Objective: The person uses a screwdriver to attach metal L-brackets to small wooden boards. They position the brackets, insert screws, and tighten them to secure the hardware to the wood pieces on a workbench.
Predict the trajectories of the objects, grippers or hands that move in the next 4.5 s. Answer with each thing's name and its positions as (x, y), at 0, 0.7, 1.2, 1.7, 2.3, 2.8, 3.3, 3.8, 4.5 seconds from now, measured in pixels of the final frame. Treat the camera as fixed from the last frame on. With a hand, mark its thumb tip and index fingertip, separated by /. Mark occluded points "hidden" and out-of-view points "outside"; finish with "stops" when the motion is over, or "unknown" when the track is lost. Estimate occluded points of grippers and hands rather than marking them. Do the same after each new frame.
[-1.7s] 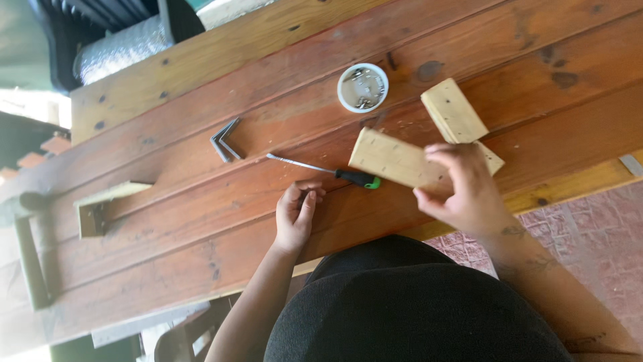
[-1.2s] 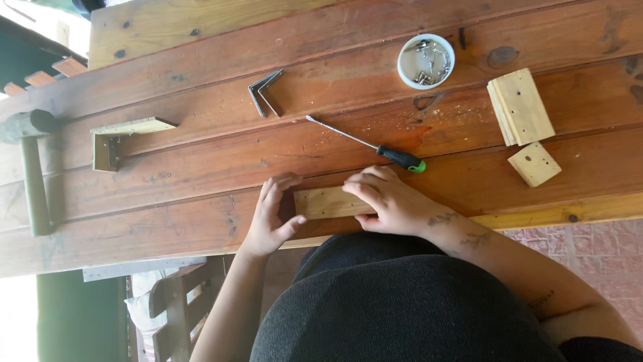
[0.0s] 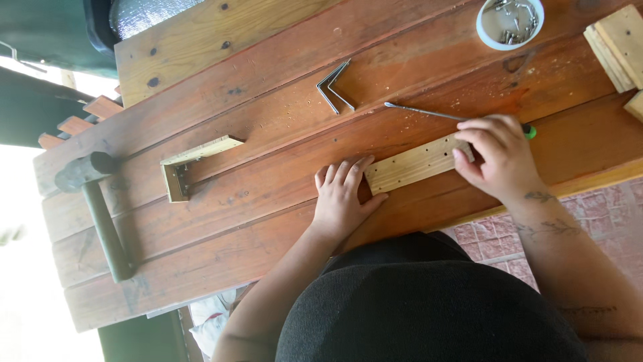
metal L-bracket: (320, 86) (320, 86) (320, 86) (320, 86) (320, 86) (320, 86) (320, 86) (335, 82) (355, 86)
left hand: (386, 195)/(369, 159) (382, 196)/(369, 161) (383, 195)/(367, 158) (381, 191)/(365, 160) (378, 187)/(363, 160) (383, 187)/(363, 157) (337, 114)/(347, 110) (338, 84)/(337, 76) (350, 90)/(350, 80)
right hand: (455, 147)/(459, 135) (467, 142)/(468, 143) (577, 136)/(571, 136) (609, 124)/(609, 121) outside (546, 53)/(549, 53) (509, 27)/(515, 23) (515, 42)/(519, 44) (503, 62)/(495, 63)

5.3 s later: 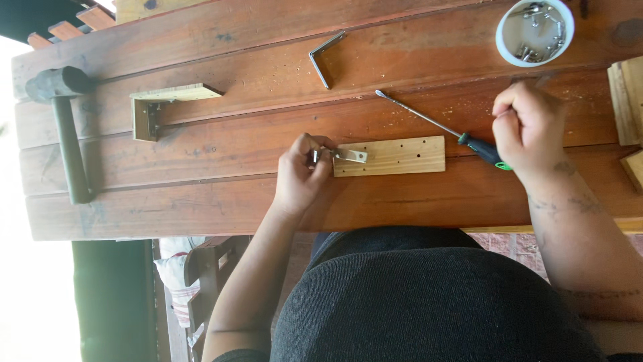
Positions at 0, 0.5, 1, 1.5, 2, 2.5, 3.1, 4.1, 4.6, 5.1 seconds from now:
screwdriver with black and green handle: (457, 136) (449, 136) (422, 131) stops
small metal screw: hidden hidden hidden hidden hidden hidden (401, 158) (408, 172) hidden hidden
left hand: (325, 152)/(317, 161) (335, 171)/(328, 148) (337, 171)/(336, 154) (335, 166)/(335, 154) (335, 157)/(337, 143) (335, 157)/(339, 142) (335, 157)/(337, 141) (337, 161)/(336, 141) (336, 156)/(336, 146) (338, 159)/(339, 146)
right hand: (509, 110)/(499, 115) (439, 173)/(426, 174) (396, 181)/(373, 170) (393, 176)/(371, 160) (391, 168)/(366, 146) (392, 170)/(370, 147) (402, 158)/(398, 148) (414, 162)/(402, 166) (386, 175)/(401, 146) (403, 183)/(403, 132)

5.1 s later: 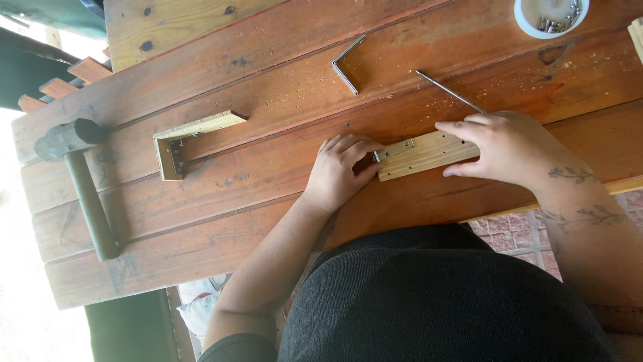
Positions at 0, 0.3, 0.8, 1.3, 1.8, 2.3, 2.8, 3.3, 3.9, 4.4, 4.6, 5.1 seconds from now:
long wooden board with drilled holes: (434, 151) (434, 153) (433, 154) (432, 155) (431, 155) (430, 145) (427, 140) stops
left hand: (383, 162)/(382, 148) (382, 161)/(381, 152) (379, 161)/(382, 153) (380, 162)/(382, 154) (382, 163)/(381, 154) (379, 167)/(385, 157) stops
right hand: (450, 174)/(439, 124) (446, 172)/(438, 129) (446, 171)/(437, 129) (447, 172)/(436, 129) (446, 172)/(436, 129) (442, 163)/(436, 122) (442, 157)/(435, 117) (440, 162)/(432, 112) (468, 123)/(445, 101) (455, 126)/(446, 111) (454, 128)/(449, 112) (488, 118)/(464, 99)

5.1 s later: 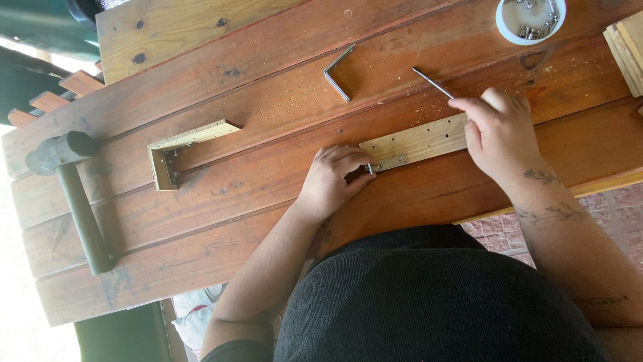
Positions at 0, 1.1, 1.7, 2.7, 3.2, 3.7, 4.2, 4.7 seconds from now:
long wooden board with drilled holes: (416, 143) (426, 138) (420, 126) (412, 138) (395, 174) (383, 166) (389, 157) (372, 160)
metal L-bracket: (383, 165) (359, 148) (360, 152) (378, 164) (356, 185) (348, 179) (343, 180) (339, 170)
left hand: (375, 173)/(376, 164) (355, 162)/(352, 153) (360, 162)/(352, 154) (376, 179)/(369, 169) (355, 201)/(354, 194) (340, 188)/(345, 172) (339, 187)/(340, 176) (323, 174)/(329, 164)
right hand: (476, 121)/(452, 103) (434, 143)/(454, 142) (416, 138)/(445, 152) (428, 149)/(423, 159) (417, 187)/(410, 151) (413, 167)/(402, 139) (447, 149)/(425, 134) (382, 144)/(383, 126)

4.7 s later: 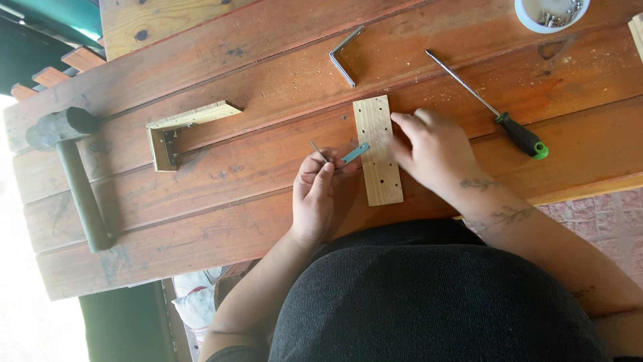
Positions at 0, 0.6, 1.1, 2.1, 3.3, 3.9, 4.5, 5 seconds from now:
long wooden board with drilled holes: (378, 151) (395, 125) (406, 150) (420, 152) stops
metal L-bracket: (344, 160) (327, 169) (335, 165) (325, 159) (372, 156) stops
left hand: (327, 163)/(334, 153) (312, 172)/(316, 157) (327, 170)/(327, 153) (324, 165)/(326, 151) (367, 165)/(366, 148) stops
right hand: (389, 134)/(391, 116) (404, 131)/(400, 118) (395, 173)/(394, 161) (430, 133)/(433, 135) (428, 136)/(408, 116) (415, 153)/(418, 146) (420, 150)/(415, 151) (425, 147)/(414, 149)

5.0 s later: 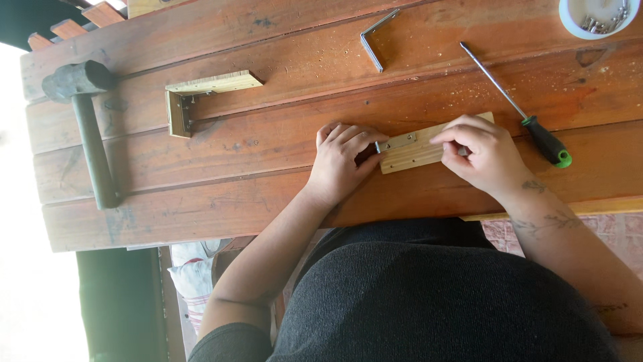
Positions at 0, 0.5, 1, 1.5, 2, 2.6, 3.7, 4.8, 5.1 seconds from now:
long wooden board with drilled holes: (437, 143) (437, 143) (437, 143) (437, 143) (429, 143) (409, 146) (267, 141) (319, 148) (393, 138)
metal L-bracket: (391, 144) (386, 151) (389, 154) (385, 156) (381, 158) (370, 176) (268, 176) (280, 178) (334, 163)
left hand: (385, 153)/(384, 135) (383, 168)/(380, 152) (410, 193)/(384, 156) (393, 165)/(374, 167) (378, 165)/(371, 163) (364, 184)/(358, 180) (265, 190)/(255, 189) (281, 196)/(281, 190) (330, 176)/(328, 162)
right hand: (446, 140)/(435, 141) (437, 130)/(432, 129) (455, 134)/(451, 134) (466, 135)/(465, 151) (453, 158)/(432, 115) (423, 129)/(422, 140) (280, 134)/(276, 142) (348, 149)/(331, 152) (417, 145)/(410, 150)

